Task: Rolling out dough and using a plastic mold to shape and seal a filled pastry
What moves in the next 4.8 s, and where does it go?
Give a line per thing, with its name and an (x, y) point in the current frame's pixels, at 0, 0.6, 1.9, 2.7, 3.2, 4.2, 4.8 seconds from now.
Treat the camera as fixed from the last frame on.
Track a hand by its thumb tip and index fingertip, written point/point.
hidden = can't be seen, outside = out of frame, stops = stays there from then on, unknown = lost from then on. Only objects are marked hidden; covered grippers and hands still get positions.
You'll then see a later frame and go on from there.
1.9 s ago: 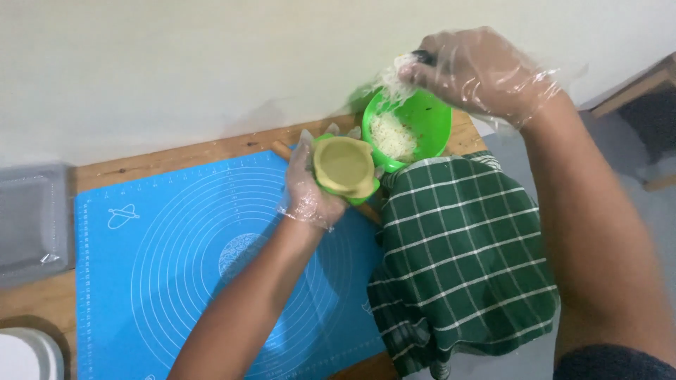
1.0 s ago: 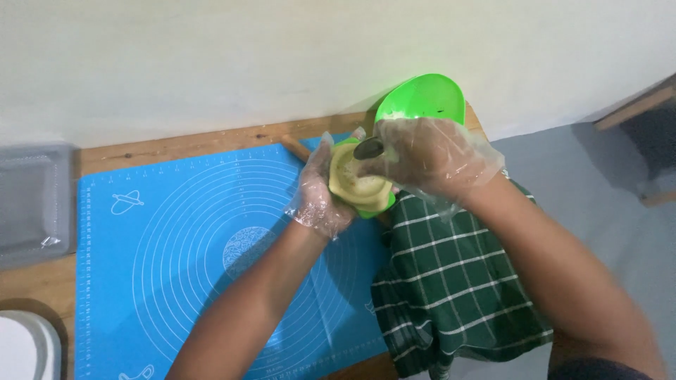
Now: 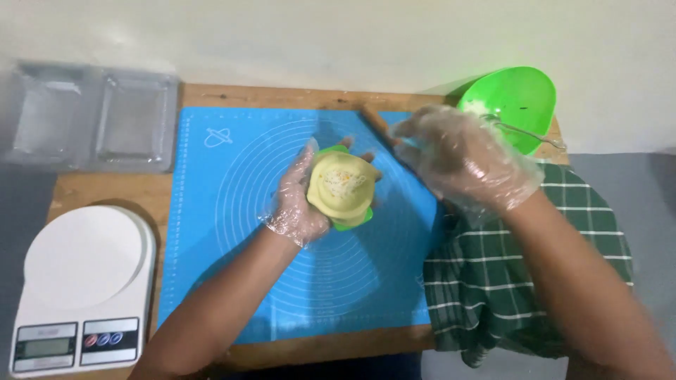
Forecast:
green plastic pastry mold: (342, 188) (285, 210) (282, 207) (281, 208) (276, 205) (284, 203) (264, 186)
round yellow dough wrapper: (342, 185) (278, 207) (278, 207) (275, 208) (271, 205) (283, 201) (261, 183)
left hand: (314, 140)/(351, 138) (260, 166)/(300, 159) (261, 160)/(289, 157) (260, 157)/(284, 164) (258, 152)/(285, 161) (249, 160)/(290, 157) (219, 156)/(250, 139)
right hand: (396, 154)/(394, 134) (299, 211)/(293, 200) (310, 210)/(310, 191) (306, 193)/(308, 177) (290, 204)/(293, 176) (307, 198)/(335, 115) (307, 166)/(299, 155)

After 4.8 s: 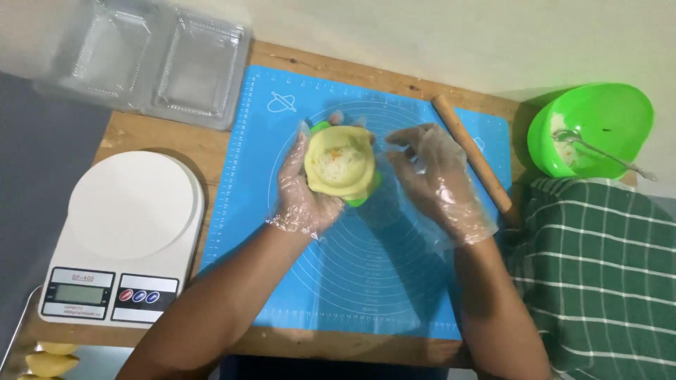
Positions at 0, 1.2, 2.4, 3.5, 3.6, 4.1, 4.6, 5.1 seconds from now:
green plastic pastry mold: (342, 165) (334, 157) (329, 155) (330, 156) (331, 157) (332, 156) (333, 156) (344, 143)
round yellow dough wrapper: (340, 161) (333, 155) (328, 152) (329, 154) (330, 155) (331, 154) (332, 154) (344, 142)
left hand: (304, 124)/(340, 111) (294, 118)/(324, 108) (284, 117)/(314, 104) (294, 115)/(317, 107) (296, 117)/(318, 109) (298, 119)/(322, 107) (289, 110)/(310, 98) (300, 119)/(318, 93)
right hand: (395, 152)/(390, 139) (361, 161)/(357, 133) (352, 165)/(346, 133) (343, 158)/(356, 103) (348, 163)/(353, 127) (350, 173)/(346, 150) (375, 146)/(382, 145) (378, 146)/(378, 144)

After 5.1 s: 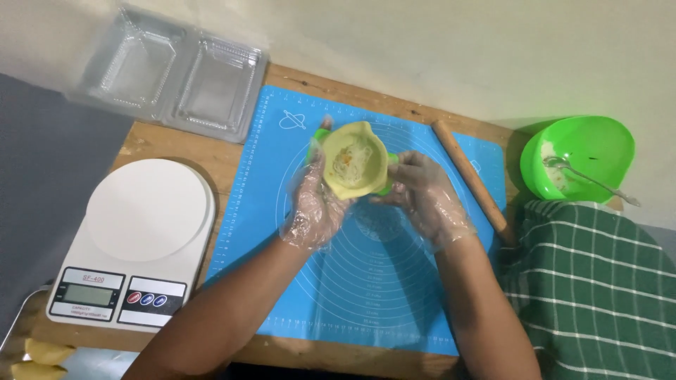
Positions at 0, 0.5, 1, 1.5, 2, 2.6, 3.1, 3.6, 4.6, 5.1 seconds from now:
green plastic pastry mold: (353, 161) (363, 167) (368, 169) (371, 178) (382, 191) (377, 198) (364, 206) (348, 203) (371, 197) (366, 201)
round yellow dough wrapper: (353, 160) (361, 166) (371, 167) (366, 156) (380, 183) (378, 183) hidden hidden hidden hidden
left hand: (314, 138)/(331, 115) (346, 154)/(347, 120) (349, 166)/(338, 126) (382, 181)/(363, 156) (411, 211)/(378, 183) (375, 178)/(376, 167) (371, 182)/(353, 191) (385, 174)/(390, 175) (362, 165)/(361, 164) (363, 169)/(362, 166)
right hand: (384, 166)/(383, 164) (386, 161)/(391, 160) (387, 160)/(388, 156) (384, 149)/(383, 148) (423, 153)/(402, 172) (387, 160)/(386, 182) (359, 182)/(368, 194) (331, 187)/(337, 195) (387, 176)/(384, 175) (365, 182)/(366, 187)

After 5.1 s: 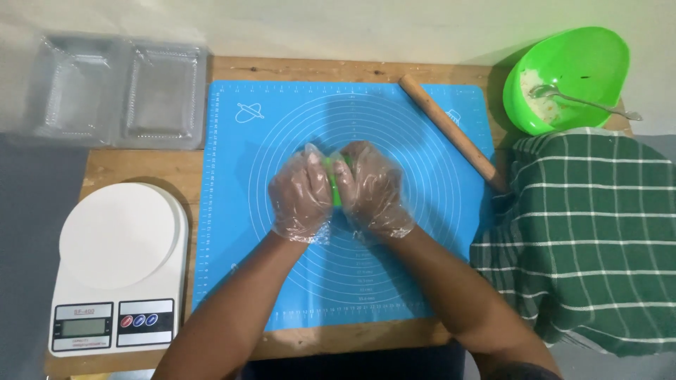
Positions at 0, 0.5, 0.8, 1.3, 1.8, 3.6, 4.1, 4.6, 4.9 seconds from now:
left hand: (314, 150)/(309, 148) (309, 153)/(306, 146) (310, 155)/(307, 147) (305, 149)/(307, 145) (307, 151)/(303, 149) (330, 158)/(321, 152) (304, 147)/(303, 147) (317, 147)/(310, 151) (313, 150)/(314, 151)
right hand: (334, 161)/(339, 165) (337, 150)/(347, 158) (331, 159)/(347, 169) (339, 157)/(342, 153) (330, 163)/(341, 176) (380, 173)/(384, 180) (349, 151)/(350, 161) (364, 151)/(341, 156) (355, 153)/(345, 159)

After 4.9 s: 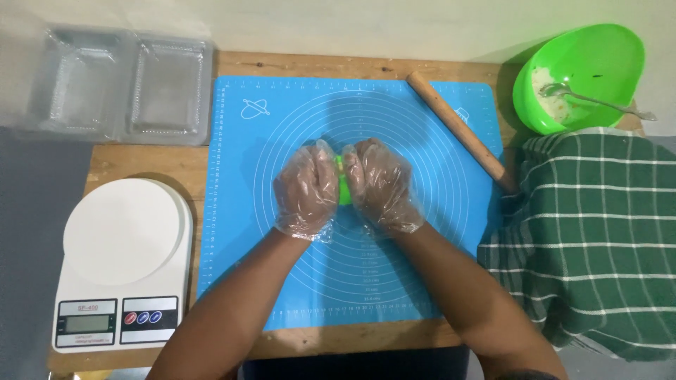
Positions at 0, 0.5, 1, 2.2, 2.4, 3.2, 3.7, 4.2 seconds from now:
left hand: (318, 143)/(320, 143) (314, 143)/(316, 142) (318, 144)/(315, 143) (320, 139)/(312, 135) (316, 135)/(310, 138) (314, 139)/(324, 161) (323, 144)/(317, 140) (318, 146)/(314, 136)
right hand: (360, 147)/(350, 153) (351, 166)/(360, 180) (353, 150)/(352, 159) (353, 146)/(352, 145) (353, 142)/(351, 144) (360, 144)/(353, 143) (359, 142)/(354, 144) (357, 141)/(352, 148)

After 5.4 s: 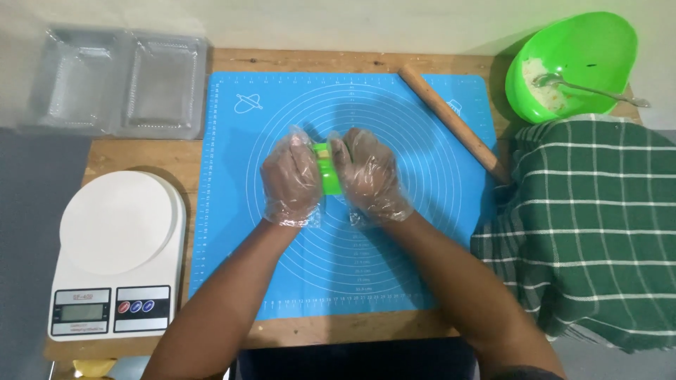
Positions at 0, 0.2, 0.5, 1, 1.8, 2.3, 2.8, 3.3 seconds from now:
green plastic pastry mold: (327, 169) (336, 172) (331, 178) (335, 157) (340, 148) (337, 147) (325, 144) (311, 139)
round yellow dough wrapper: (323, 154) (325, 152) (329, 148) (334, 143) (335, 137) (339, 140) (350, 130) (338, 130)
left hand: (312, 139)/(305, 141) (320, 141)/(314, 141) (327, 143)/(317, 147) (312, 137)/(314, 128) (351, 166)/(336, 134) (346, 146)/(329, 101) (324, 144)/(306, 95) (298, 135)/(294, 96)
right hand: (334, 137)/(344, 153) (325, 147)/(338, 153) (323, 146)/(338, 160) (363, 119)/(359, 144) (371, 113)/(354, 136) (332, 146)/(332, 124) (358, 113)/(364, 116) (348, 145)/(333, 126)

